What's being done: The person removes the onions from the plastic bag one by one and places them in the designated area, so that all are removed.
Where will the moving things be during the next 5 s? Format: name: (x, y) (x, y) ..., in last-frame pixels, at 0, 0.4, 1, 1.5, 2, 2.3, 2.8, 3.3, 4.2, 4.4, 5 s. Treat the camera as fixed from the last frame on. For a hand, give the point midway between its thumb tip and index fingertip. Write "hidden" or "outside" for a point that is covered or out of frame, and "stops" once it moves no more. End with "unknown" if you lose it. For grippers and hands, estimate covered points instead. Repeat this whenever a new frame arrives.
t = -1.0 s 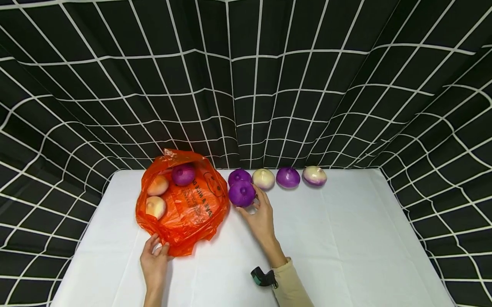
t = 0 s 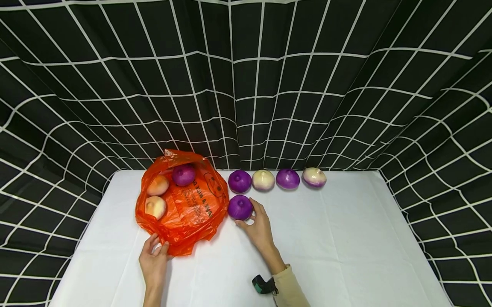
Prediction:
purple onion: (183, 175) (183, 175) (183, 175) (183, 175) (183, 175) (183, 175) (176, 181) (176, 185) (179, 191) (185, 191) (202, 193)
right hand: (247, 210) (250, 211) (250, 205) (216, 196) (191, 185) (186, 179) (180, 183) (182, 184) (183, 188) (188, 188) (204, 192)

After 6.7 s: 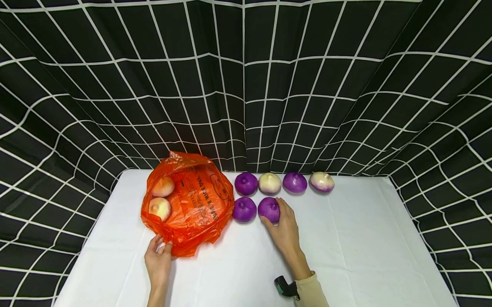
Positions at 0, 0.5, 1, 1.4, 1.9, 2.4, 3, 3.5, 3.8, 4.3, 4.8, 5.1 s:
white onion: (159, 209) (159, 209) (159, 209) (159, 209) (159, 209) (158, 208) (157, 208) (159, 207) (167, 204) (189, 203) (208, 197) (228, 187)
right hand: (274, 208) (254, 205) (210, 206) (183, 204) (171, 202) (162, 208) (161, 208) (164, 206) (172, 201) (194, 203) (214, 199) (234, 189)

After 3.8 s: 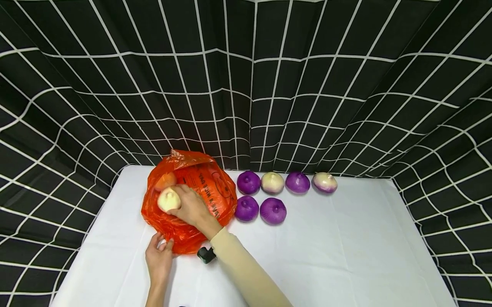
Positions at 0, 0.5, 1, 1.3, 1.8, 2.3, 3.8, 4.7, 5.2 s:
white onion: (169, 201) (192, 201) (211, 196) (232, 186) (266, 187) (295, 195) (298, 212) stops
right hand: (174, 199) (196, 201) (217, 198) (238, 188) (272, 189) (301, 196) (300, 200) (234, 197) (203, 193)

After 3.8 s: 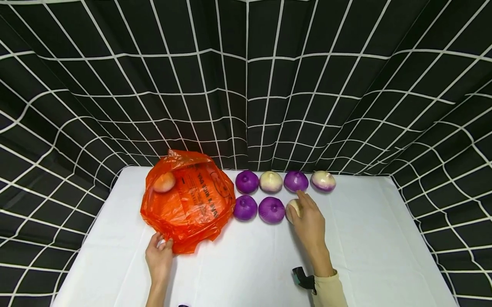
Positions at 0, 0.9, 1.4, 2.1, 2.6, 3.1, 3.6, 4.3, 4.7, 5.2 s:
white onion: (164, 182) (164, 182) (164, 182) (164, 182) (164, 183) (163, 184) (176, 186) (183, 189) (204, 193) (216, 199)
right hand: (297, 199) (231, 197) (200, 192) (173, 183) (166, 180) (169, 186) (179, 187) (187, 190) (207, 194) (220, 200)

